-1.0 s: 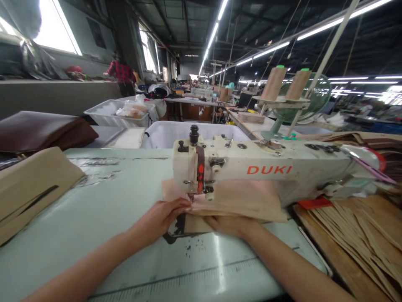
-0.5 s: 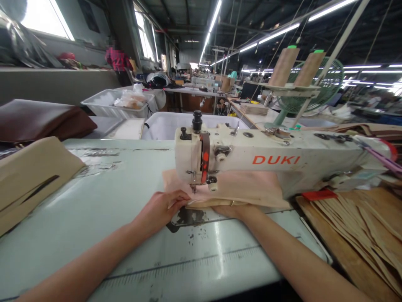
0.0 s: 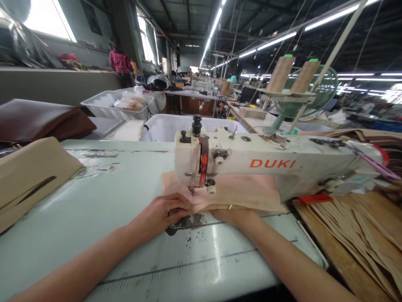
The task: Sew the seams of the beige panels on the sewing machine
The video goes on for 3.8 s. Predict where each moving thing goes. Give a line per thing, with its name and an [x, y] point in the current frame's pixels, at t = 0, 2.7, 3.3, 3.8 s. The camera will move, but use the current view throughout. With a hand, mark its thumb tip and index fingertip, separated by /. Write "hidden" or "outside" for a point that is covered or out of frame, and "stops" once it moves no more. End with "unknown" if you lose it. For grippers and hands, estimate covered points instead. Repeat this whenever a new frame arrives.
left hand: [187, 212]/[191, 212] [186, 224]/[197, 203] [184, 221]/[197, 201] [186, 220]/[197, 199]
right hand: [212, 207]/[202, 204] [370, 168]/[358, 163] [200, 205]/[192, 201] [199, 202]/[192, 200]

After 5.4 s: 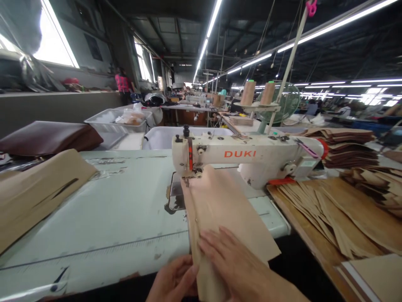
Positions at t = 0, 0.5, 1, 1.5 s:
right hand: [212, 290]/[199, 245] [221, 246]/[197, 242] [200, 261]/[191, 251] [208, 249]/[201, 246]

